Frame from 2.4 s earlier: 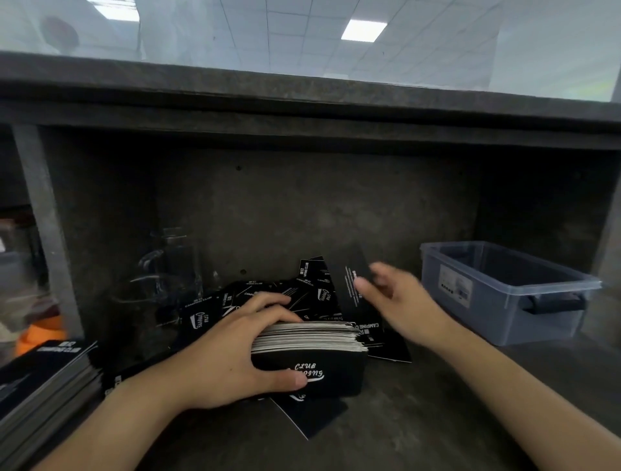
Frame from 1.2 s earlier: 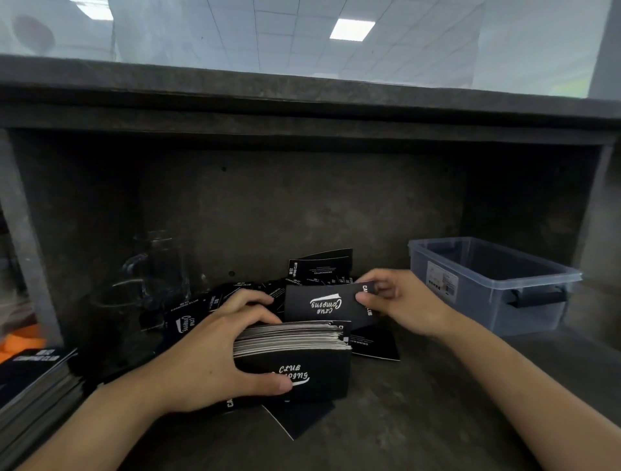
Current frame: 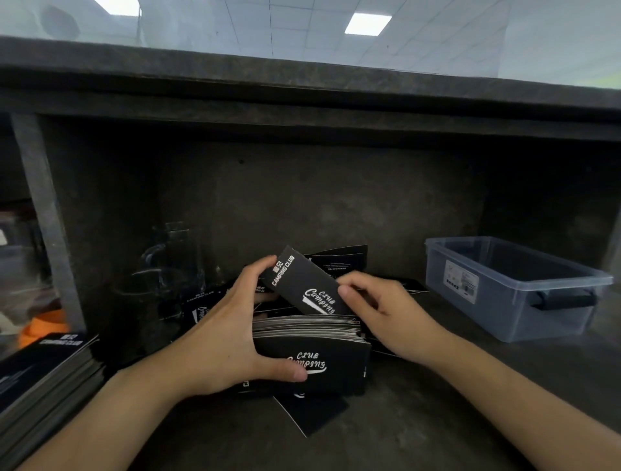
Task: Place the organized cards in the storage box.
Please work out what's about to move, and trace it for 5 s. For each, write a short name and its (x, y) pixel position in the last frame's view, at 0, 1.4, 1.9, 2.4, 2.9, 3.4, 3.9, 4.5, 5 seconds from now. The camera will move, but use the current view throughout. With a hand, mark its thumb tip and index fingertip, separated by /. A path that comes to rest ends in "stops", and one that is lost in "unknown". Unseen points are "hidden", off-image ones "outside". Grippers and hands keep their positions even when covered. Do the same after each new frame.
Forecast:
few black Camping Club cards: hidden (367, 279) (318, 286) (340, 285) hidden hidden hidden hidden hidden
black Camping Club card: hidden hidden hidden hidden hidden hidden (367, 290) (368, 301) (369, 310)
left hand: (309, 385)/(281, 249) (317, 398)/(310, 341) (319, 396)/(321, 283) (317, 394)/(308, 267) (315, 391)/(311, 286) (311, 389)/(305, 289) (312, 395)/(301, 334) (318, 396)/(317, 322) (318, 394)/(318, 325)
right hand: (340, 289)/(327, 293) (379, 275)/(374, 277) (328, 306)/(314, 301) (349, 303)/(338, 299) (349, 293)/(322, 314) (352, 313)/(336, 314) (399, 271)/(388, 273) (362, 323)/(360, 297) (391, 293)/(381, 298)

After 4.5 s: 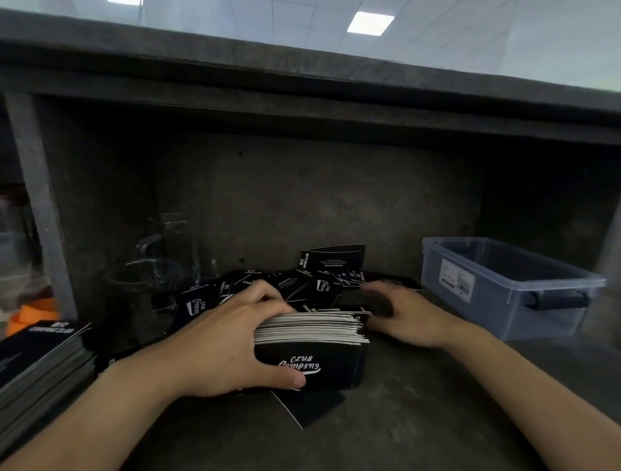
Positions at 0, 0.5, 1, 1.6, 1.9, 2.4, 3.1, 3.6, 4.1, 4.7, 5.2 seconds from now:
black Camping Club card: (364, 297) (364, 306) (358, 314) (327, 305) (311, 297) hidden hidden hidden hidden hidden hidden
black Camping Club card: hidden hidden hidden hidden hidden hidden hidden (323, 292) (334, 273) (300, 291) hidden
left hand: (312, 389)/(313, 316) (312, 387)/(314, 319) (311, 392)/(313, 285) (315, 388)/(318, 295) (315, 388)/(288, 237) (304, 393)/(302, 301) (303, 385)/(297, 320) (292, 390)/(287, 328) (292, 392)/(288, 329) (303, 394)/(275, 236) (300, 395)/(300, 285)
right hand: (357, 319)/(356, 294) (387, 290)/(377, 295) (362, 308)/(355, 305) (351, 275)/(342, 313) (337, 278)/(345, 324) (350, 264)/(310, 293) (345, 279)/(337, 272) (316, 298)/(310, 273) (337, 250)/(341, 247) (322, 250)/(307, 274) (307, 268)/(297, 312)

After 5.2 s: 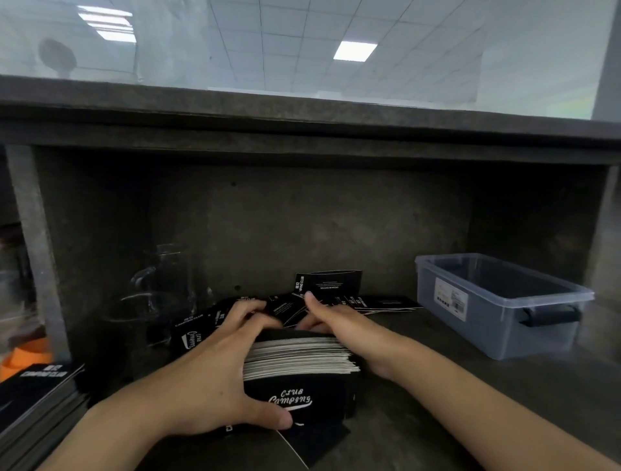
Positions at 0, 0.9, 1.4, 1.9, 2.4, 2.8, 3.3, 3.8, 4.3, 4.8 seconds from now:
few black Camping Club cards: (388, 304) (358, 309) (312, 306) hidden hidden hidden hidden hidden hidden hidden
few black Camping Club cards: hidden hidden hidden hidden (329, 316) (330, 288) (316, 285) (315, 296) (315, 323) (306, 327)
left hand: (298, 431)/(295, 314) (298, 421)/(281, 363) (295, 421)/(283, 360) (297, 426)/(293, 299) (295, 424)/(297, 341) (297, 424)/(296, 338) (296, 424)/(281, 297) (297, 418)/(270, 285) (296, 424)/(289, 303) (296, 423)/(278, 297)
right hand: (302, 295)/(293, 340) (358, 318)/(366, 305) (329, 310)/(326, 296) (314, 296)/(289, 340) (329, 337)/(327, 303) (345, 283)/(347, 293) (327, 283)/(317, 288) (322, 296)/(320, 288) (329, 298)/(313, 325) (320, 305)/(301, 322)

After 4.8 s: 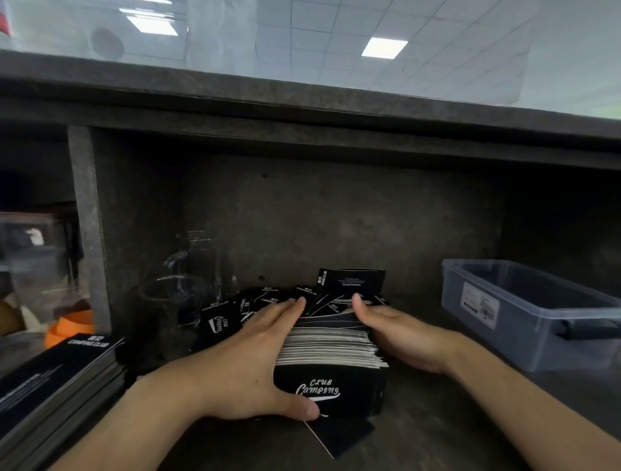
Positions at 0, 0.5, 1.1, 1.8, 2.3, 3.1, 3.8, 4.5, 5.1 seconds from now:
thick stack of black cards: (328, 371) (329, 373) (330, 375) (329, 373) (331, 372) (329, 355) (344, 361) (156, 455) (172, 437)
left hand: (323, 413)/(307, 289) (322, 410)/(313, 299) (321, 407)/(300, 296) (326, 413)/(325, 292) (328, 417)/(323, 295) (335, 383)/(329, 318) (181, 276)/(200, 273) outside/(160, 395) outside/(185, 361)
right hand: (349, 300)/(326, 316) (356, 324)/(348, 326) (359, 312)/(358, 314) (358, 298)/(366, 329) (355, 294)/(377, 330) (336, 407)/(344, 313) (364, 392)/(351, 324) (136, 415)/(176, 407) (185, 371)/(167, 341)

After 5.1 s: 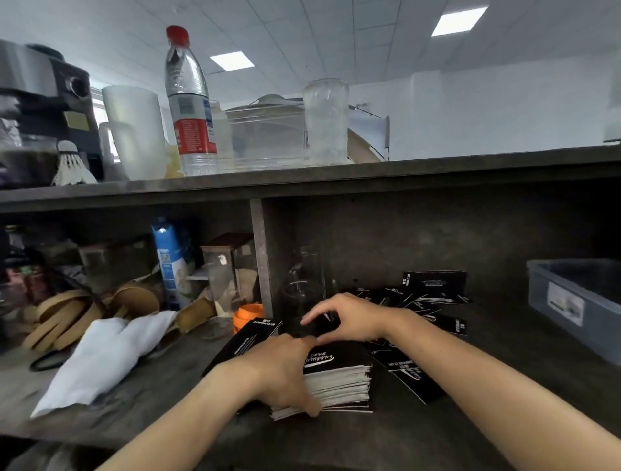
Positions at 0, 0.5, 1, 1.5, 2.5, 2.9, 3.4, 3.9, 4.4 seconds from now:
thick stack of black cards: (325, 377) (315, 360) (304, 350) (291, 356) stops
small bunch of black cards: hidden hidden hidden hidden (419, 324) (424, 314) (434, 335) (432, 324) (433, 333)
left hand: (323, 409)/(322, 336) (329, 385)/(297, 326) (316, 365)/(295, 315) (428, 345)/(386, 310) (378, 307)/(376, 302) (382, 292)/(383, 300) (403, 301)/(406, 311) (410, 337)/(413, 328) (403, 334)/(409, 301)
right hand: (320, 343)/(305, 325) (355, 346)/(351, 328) (402, 345)/(402, 328) (452, 339)/(468, 312) (466, 314)/(459, 312) (459, 306)/(449, 307) (443, 338)/(444, 314) (469, 296)/(462, 299) (476, 320)/(474, 326)

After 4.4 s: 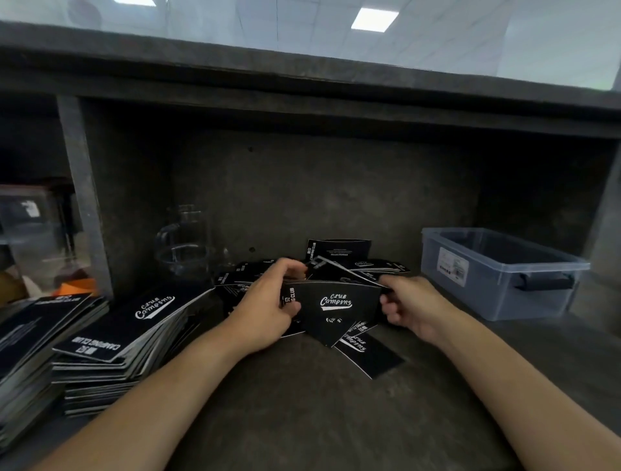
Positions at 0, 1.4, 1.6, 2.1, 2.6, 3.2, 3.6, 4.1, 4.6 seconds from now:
small bunch of black cards: (332, 302) (306, 288) (301, 275) (317, 283) (297, 270) (317, 300) (328, 303) (309, 271) (322, 278)
black Camping Club card: hidden (390, 307) (401, 290) hidden hidden hidden hidden hidden hidden
black Camping Club card: hidden (331, 320) (331, 320) (331, 320) (337, 299) (350, 270) hidden hidden hidden
black Camping Club card: hidden hidden hidden hidden (375, 316) (375, 316) (375, 316) (379, 315) (402, 255)
left hand: (299, 305)/(307, 266) (282, 290)/(287, 273) (277, 282)/(283, 267) (292, 285)/(300, 249) (274, 279)/(289, 255) (291, 300)/(310, 287) (301, 306)/(320, 277) (285, 288)/(295, 267) (295, 288)/(307, 274)
right hand: (376, 285)/(374, 291) (376, 306)/(407, 277) (413, 265)/(414, 260) (366, 256)/(345, 274) (349, 299)/(365, 257) (367, 282)/(363, 271) (369, 263)/(350, 271) (379, 302)/(387, 284) (429, 228)/(421, 224)

